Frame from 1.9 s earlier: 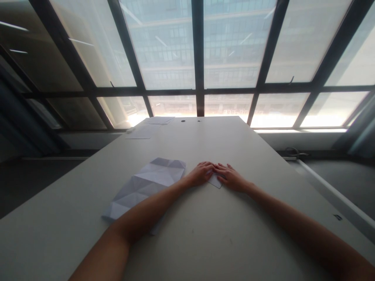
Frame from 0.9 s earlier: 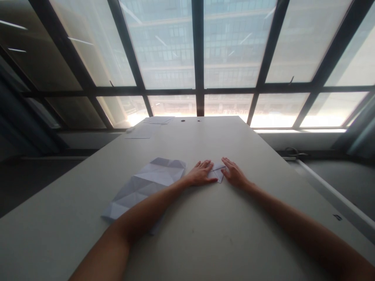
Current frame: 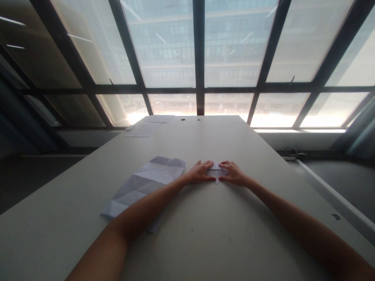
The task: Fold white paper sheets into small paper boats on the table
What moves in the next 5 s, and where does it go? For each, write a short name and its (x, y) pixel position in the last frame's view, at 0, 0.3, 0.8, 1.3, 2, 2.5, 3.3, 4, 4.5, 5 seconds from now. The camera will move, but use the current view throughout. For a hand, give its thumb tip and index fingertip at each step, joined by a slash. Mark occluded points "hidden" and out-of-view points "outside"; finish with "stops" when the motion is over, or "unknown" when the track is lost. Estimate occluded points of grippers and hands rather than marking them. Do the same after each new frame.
small folded white paper boat: (216, 172) (216, 171) (218, 165) (216, 161) (217, 160) (217, 159) (216, 159) (213, 163) stops
left hand: (216, 180)/(216, 163) (216, 175)/(217, 167) (211, 164)/(216, 163) (211, 162)/(211, 156) (213, 163)/(210, 153) (213, 162)/(213, 156) (207, 156)/(213, 157) (210, 159)/(215, 159) (205, 153)/(214, 160) (211, 163)/(208, 152)
right hand: (219, 179)/(217, 166) (219, 172)/(217, 169) (223, 166)/(219, 164) (226, 163)/(222, 164) (226, 165)/(220, 158) (222, 166)/(221, 154) (222, 168)/(217, 163) (223, 171)/(215, 166) (225, 171)/(214, 166) (222, 172)/(216, 168)

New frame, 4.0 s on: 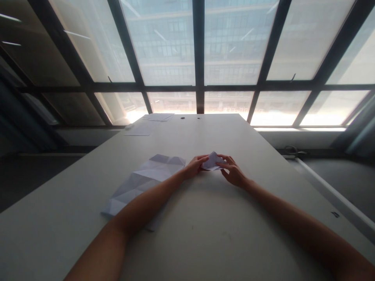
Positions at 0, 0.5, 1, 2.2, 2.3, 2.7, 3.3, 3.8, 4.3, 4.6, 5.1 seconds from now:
small folded white paper boat: (213, 162) (211, 161) (211, 160) (215, 169) (215, 169) (217, 168) (218, 167) (219, 169) (216, 170) (218, 164) (217, 168)
left hand: (210, 157)/(214, 157) (204, 152)/(214, 159) (210, 161)/(208, 151) (211, 161)/(213, 155) (210, 158)/(213, 155) (213, 165)/(213, 155) (213, 163)/(215, 159) (214, 165)/(213, 164) (213, 162)/(211, 157) (212, 163)/(214, 159) (215, 168)/(217, 164)
right hand: (222, 169)/(214, 165) (225, 169)/(214, 165) (221, 170)/(215, 166) (223, 165)/(218, 163) (223, 164)/(218, 163) (223, 163)/(222, 157) (227, 161)/(225, 152) (226, 162)/(224, 154) (221, 166)/(219, 155) (223, 164)/(222, 153) (220, 167)/(219, 156)

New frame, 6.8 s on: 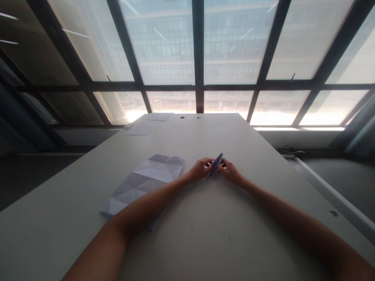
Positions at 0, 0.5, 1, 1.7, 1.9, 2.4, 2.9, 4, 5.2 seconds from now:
small folded white paper boat: (215, 165) (216, 165) (214, 165) (214, 167) (214, 167) (214, 168) (212, 171) (212, 180) (215, 176)
left hand: (215, 167)/(218, 162) (213, 167)/(216, 157) (217, 170)/(216, 157) (214, 161)/(213, 169) (216, 168)/(215, 169) (216, 166)/(215, 169) (215, 164)/(211, 171) stops
right hand: (217, 167)/(215, 163) (224, 165)/(216, 158) (216, 169)/(214, 162) (213, 173)/(213, 160) (212, 173)/(215, 155) (213, 170)/(216, 168) (215, 165)/(215, 171) (214, 168)/(216, 173) (216, 165)/(219, 172)

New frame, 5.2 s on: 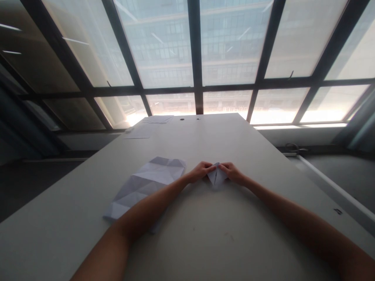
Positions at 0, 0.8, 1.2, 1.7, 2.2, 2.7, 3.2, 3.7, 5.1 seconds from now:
small folded white paper boat: (216, 176) (216, 174) (212, 162) (212, 160) (208, 164) (215, 172) (216, 174) (217, 171) (213, 171)
left hand: (218, 167)/(213, 174) (216, 164)/(211, 172) (199, 151)/(198, 160) (198, 150)/(199, 155) (210, 159)/(209, 158) (216, 166)/(217, 166) (206, 154)/(207, 155) (216, 168)/(217, 167) (214, 165)/(215, 160)
right hand: (217, 165)/(221, 173) (219, 166)/(225, 173) (226, 159)/(225, 168) (227, 158)/(225, 166) (216, 173)/(218, 177) (215, 172)/(224, 178) (216, 176)/(224, 180) (216, 169)/(223, 176) (216, 168)/(220, 176)

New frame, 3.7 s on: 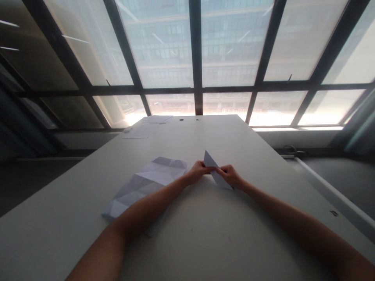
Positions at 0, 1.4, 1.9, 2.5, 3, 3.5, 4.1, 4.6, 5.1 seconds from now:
left hand: (216, 168)/(216, 167) (214, 166)/(214, 161) (217, 169)/(215, 155) (213, 172)/(217, 157) (215, 169)/(216, 166) stops
right hand: (215, 169)/(221, 177) (215, 169)/(219, 176) (218, 166)/(222, 173) (217, 167)/(219, 173) (219, 169)/(219, 173) (219, 168)/(219, 173) (220, 168)/(220, 168) (222, 169)/(220, 166) (223, 167)/(220, 162)

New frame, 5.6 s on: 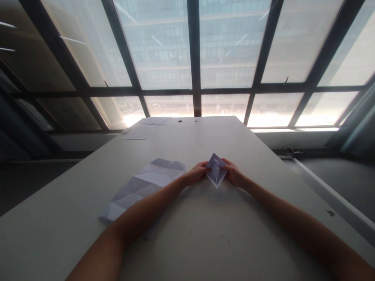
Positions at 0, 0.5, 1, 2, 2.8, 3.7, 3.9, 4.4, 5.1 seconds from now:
small folded white paper boat: (216, 170) (216, 170) (215, 168) (214, 168) (221, 152) (222, 139) stops
creased white paper sheet: (144, 193) (144, 193) (144, 193) (144, 193) (144, 193) (144, 193) (144, 193) (144, 193) (165, 183)
left hand: (213, 172)/(216, 168) (215, 171)/(216, 169) (211, 170)/(214, 168) (204, 163)/(207, 160) (204, 161)/(208, 160) (204, 163)/(209, 163) (204, 163)/(209, 162) (181, 145)/(185, 143) (179, 141)/(183, 141)
right hand: (222, 169)/(217, 162) (219, 168)/(217, 163) (219, 166)/(218, 165) (216, 164)/(219, 168) (222, 149)/(223, 151) (222, 134)/(225, 135) (223, 128)/(227, 133) (191, 159)/(192, 161) (190, 155)/(192, 154)

